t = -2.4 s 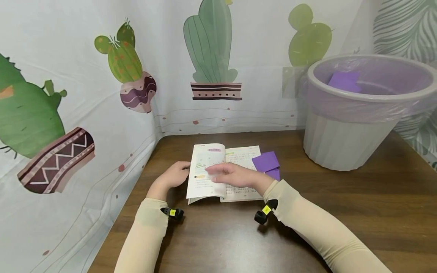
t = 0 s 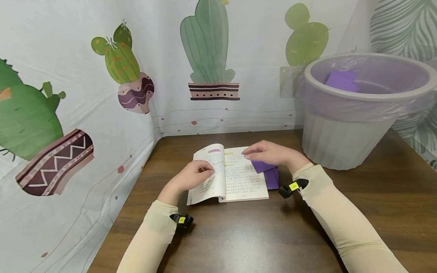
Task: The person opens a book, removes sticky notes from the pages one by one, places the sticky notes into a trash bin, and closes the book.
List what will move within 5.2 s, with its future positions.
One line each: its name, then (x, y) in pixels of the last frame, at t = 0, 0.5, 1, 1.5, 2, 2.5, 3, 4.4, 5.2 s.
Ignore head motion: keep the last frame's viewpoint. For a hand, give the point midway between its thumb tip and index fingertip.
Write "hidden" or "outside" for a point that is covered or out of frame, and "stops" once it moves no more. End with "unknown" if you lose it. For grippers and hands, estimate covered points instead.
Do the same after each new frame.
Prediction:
left hand: (208, 172) (215, 164) (226, 149) (235, 147) (235, 151) (238, 151) (241, 154) (242, 157) (241, 157)
right hand: (239, 156) (247, 153) (250, 153) (252, 154) (252, 156) (254, 154) (256, 154) (258, 154) (258, 157)

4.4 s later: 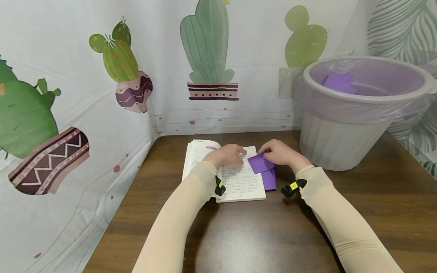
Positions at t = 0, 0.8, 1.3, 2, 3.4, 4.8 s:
purple sticky note: (261, 163) (261, 166) (261, 166) (261, 166) (258, 162) (251, 143)
right hand: (256, 154) (257, 158) (257, 159) (256, 160) (253, 154) (245, 136)

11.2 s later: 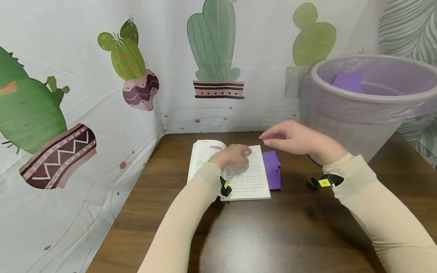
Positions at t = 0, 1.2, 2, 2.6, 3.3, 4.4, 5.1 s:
left hand: (245, 156) (245, 157) (245, 157) (245, 156) (245, 157) (246, 155) (240, 146)
right hand: (259, 141) (256, 173) (255, 167) (258, 161) (253, 176) (253, 171) (253, 172)

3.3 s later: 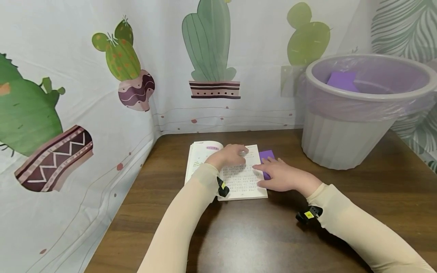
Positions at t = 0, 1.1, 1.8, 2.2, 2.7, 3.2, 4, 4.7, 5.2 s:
left hand: (242, 156) (242, 154) (237, 145) (228, 154) (216, 163) (205, 163) (204, 167) (201, 169) (198, 170)
right hand: (250, 175) (249, 170) (250, 171) (250, 172) (250, 170) (252, 166) (254, 163) (257, 154) (256, 152)

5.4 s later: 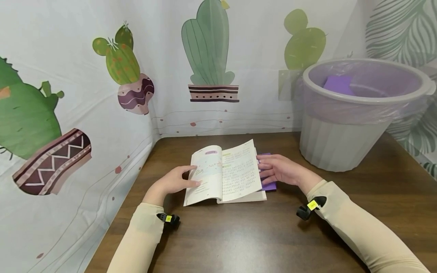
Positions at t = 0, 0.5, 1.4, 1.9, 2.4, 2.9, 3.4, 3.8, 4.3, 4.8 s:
right hand: (252, 159) (244, 157) (226, 150) (214, 151) (205, 155) (201, 163) (201, 169) (202, 170) (207, 171) (226, 175)

